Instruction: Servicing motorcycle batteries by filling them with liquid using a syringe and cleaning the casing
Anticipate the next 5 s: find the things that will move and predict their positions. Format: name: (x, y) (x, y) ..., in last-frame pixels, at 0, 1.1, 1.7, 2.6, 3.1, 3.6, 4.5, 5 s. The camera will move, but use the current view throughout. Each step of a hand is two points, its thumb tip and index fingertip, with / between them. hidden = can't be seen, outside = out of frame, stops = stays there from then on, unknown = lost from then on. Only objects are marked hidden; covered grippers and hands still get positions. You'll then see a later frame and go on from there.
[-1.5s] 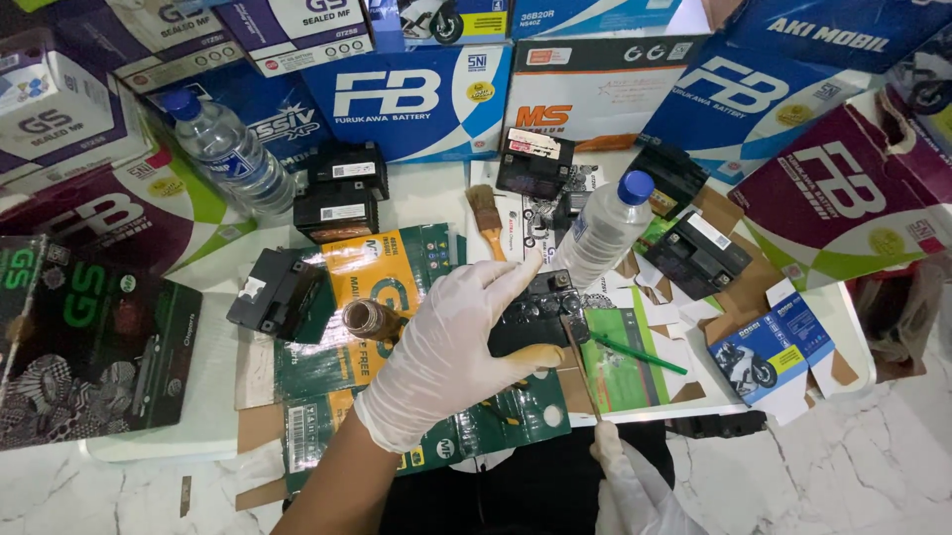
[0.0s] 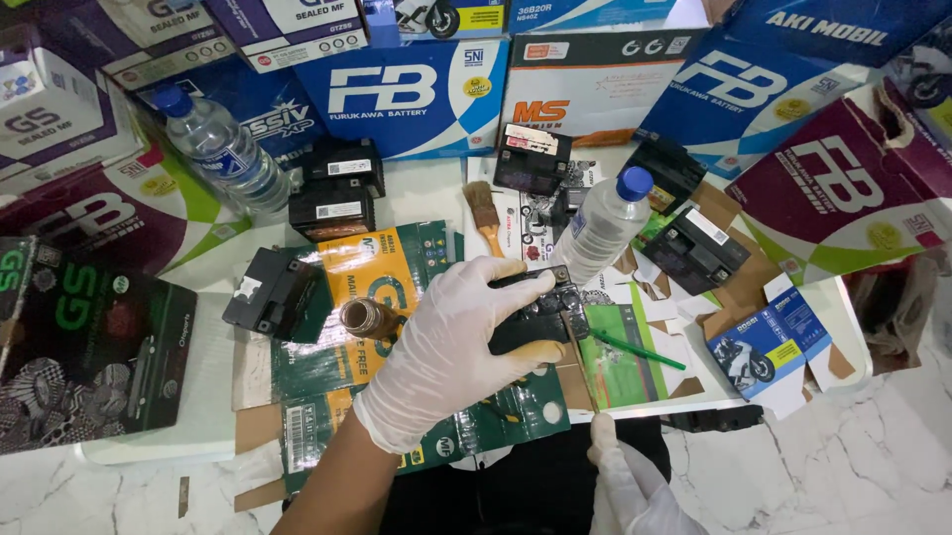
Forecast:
black motorcycle battery: (535, 312) (533, 308) (526, 310) (524, 309) (523, 309) (525, 307) (510, 308) (513, 310)
long thin metal screwdriver-like tool: (588, 386) (586, 384) (595, 383) (594, 375) (582, 376) (582, 375) (579, 380) (571, 377)
left hand: (553, 358)/(552, 280) (551, 356)/(546, 280) (545, 357)/(540, 265) (548, 359)/(527, 232) (540, 356)/(518, 229) (538, 356)/(532, 259) (503, 343)/(477, 247) (509, 344)/(476, 243)
right hand: (605, 434)/(590, 452) (604, 472)/(595, 418) (630, 468)/(610, 421) (643, 464)/(615, 413) (621, 458)/(609, 414) (619, 458)/(611, 415) (617, 471)/(599, 429) (621, 471)/(595, 421)

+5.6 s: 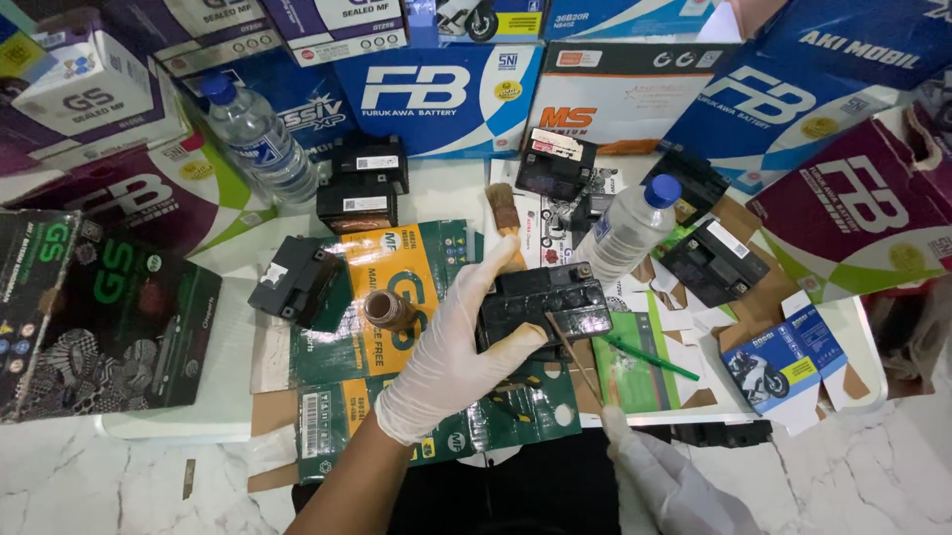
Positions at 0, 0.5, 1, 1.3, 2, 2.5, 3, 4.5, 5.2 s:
long thin metal screwdriver-like tool: (588, 380) (585, 380) (587, 377) (588, 384) (577, 381) (575, 381) (574, 382) (570, 389) (563, 391)
left hand: (537, 339)/(514, 238) (525, 324)/(519, 259) (538, 344)/(519, 259) (543, 369)/(520, 266) (541, 368)/(516, 265) (548, 357)/(514, 259) (542, 346)/(516, 260) (549, 387)/(522, 263) (548, 380)/(524, 265)
right hand: (613, 502)/(593, 429) (613, 468)/(607, 424) (618, 461)/(612, 420) (631, 478)/(612, 426) (612, 468)/(589, 418) (605, 463)/(597, 422) (604, 464)/(589, 423) (616, 498)/(586, 440) (593, 488)/(579, 436)

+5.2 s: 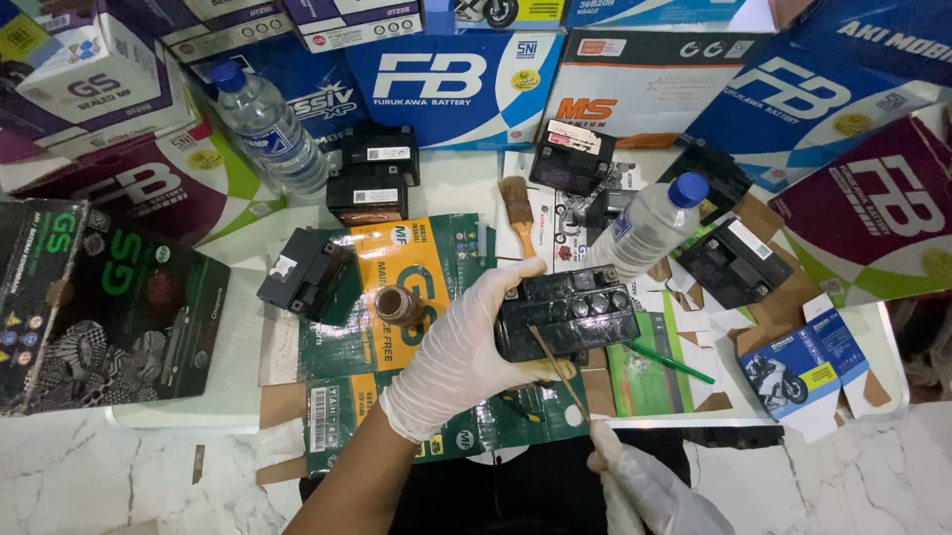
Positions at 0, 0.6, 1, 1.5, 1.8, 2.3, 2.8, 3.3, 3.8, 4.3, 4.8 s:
long thin metal screwdriver-like tool: (574, 392) (572, 391) (571, 391) (569, 389) (569, 389) (568, 388) (564, 392) (593, 390) (580, 387) (594, 394) (577, 396)
right hand: (603, 492)/(589, 439) (606, 479)/(593, 432) (605, 476)/(592, 433) (604, 476)/(591, 428) (602, 476)/(593, 427) (597, 474)/(588, 425) (590, 471)/(581, 424) (624, 471)/(612, 437) (611, 475)/(601, 431) (633, 480)/(616, 441) (616, 491)/(592, 438)

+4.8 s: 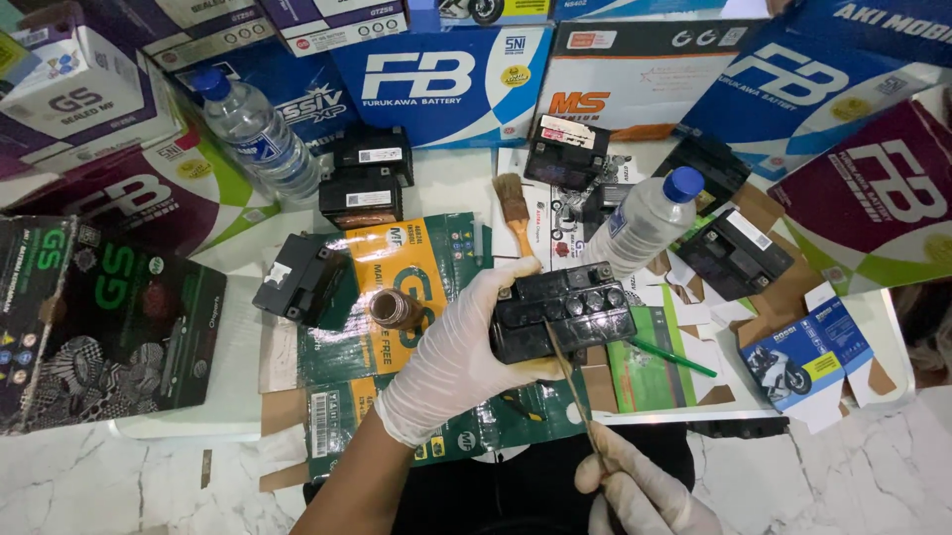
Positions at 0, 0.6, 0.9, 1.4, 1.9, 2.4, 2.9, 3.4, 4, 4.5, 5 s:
long thin metal screwdriver-like tool: (576, 394) (575, 395) (599, 400) (608, 393) (603, 383) (596, 383) (594, 381) (593, 382) (610, 382) (625, 378) (618, 378)
left hand: (559, 384)/(535, 263) (558, 385)/(524, 245) (563, 386)/(536, 243) (557, 384)/(548, 289) (554, 379)/(543, 290) (552, 373)/(540, 293) (553, 374)/(543, 291) (554, 374)/(541, 290) (553, 372)/(541, 290) (554, 371)/(541, 290) (551, 371)/(552, 294)
right hand: (617, 489)/(592, 436) (613, 478)/(587, 436) (656, 488)/(620, 443) (650, 485)/(629, 444) (635, 473)/(615, 431) (624, 477)/(616, 422) (617, 470)/(615, 420) (615, 471)/(611, 422) (640, 475)/(632, 423) (650, 461)/(643, 425) (644, 470)/(635, 421)

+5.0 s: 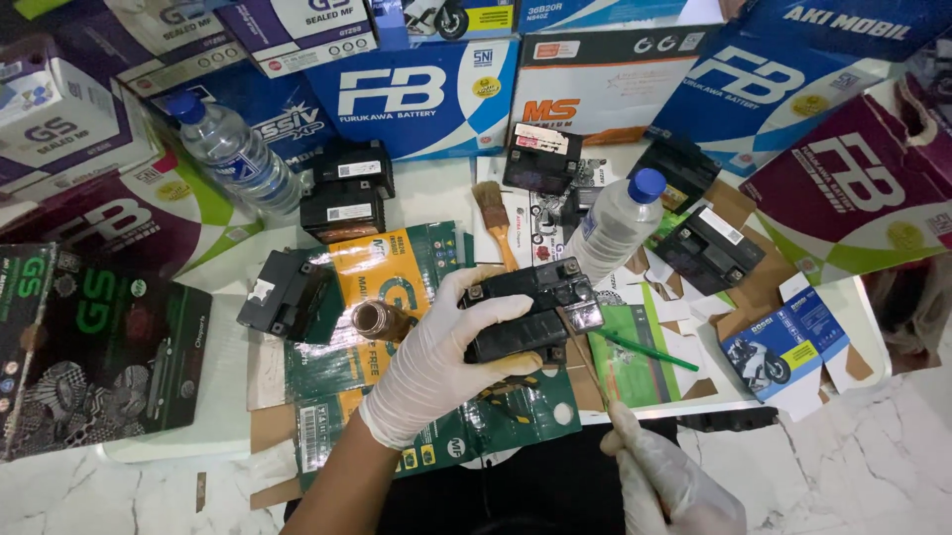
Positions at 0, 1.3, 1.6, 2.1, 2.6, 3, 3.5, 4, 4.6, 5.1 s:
long thin metal screwdriver-like tool: (598, 379) (618, 379) (622, 376) (620, 380) (620, 383) (620, 376) (616, 379) (611, 380) stops
right hand: (626, 468)/(615, 420) (654, 446)/(642, 434) (658, 457)/(641, 415) (648, 427)/(643, 445) (654, 456)/(653, 427) (647, 461)/(634, 425) (648, 473)/(634, 421) (643, 469)/(629, 420) (636, 473)/(615, 423) (655, 468)/(621, 418)

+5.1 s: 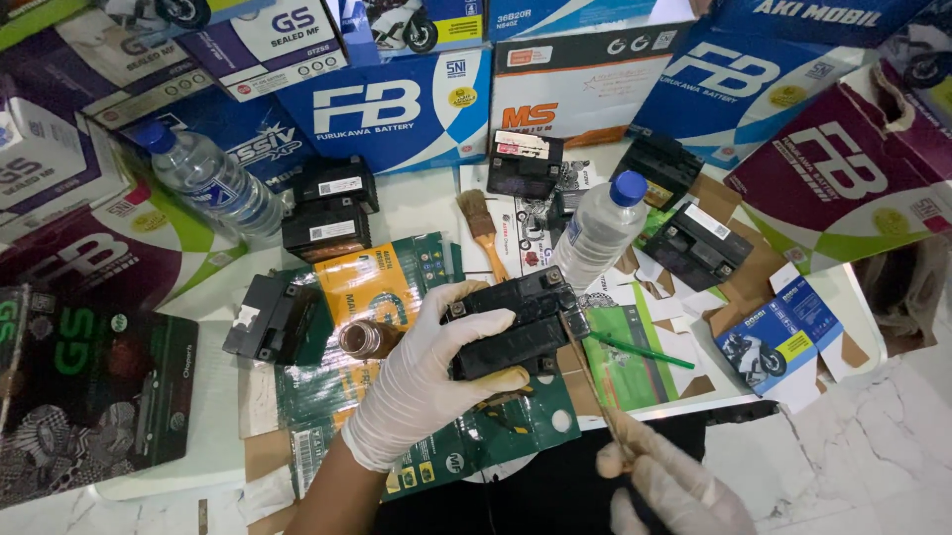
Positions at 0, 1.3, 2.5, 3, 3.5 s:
left hand: (517, 391)/(505, 316) (517, 387)/(506, 317) (521, 392)/(508, 313) (519, 389)/(507, 315) (523, 387)/(507, 297)
right hand: (647, 474)/(611, 424) (622, 461)/(608, 407) (633, 480)/(613, 433) (607, 434)/(590, 392) (638, 478)/(612, 435)

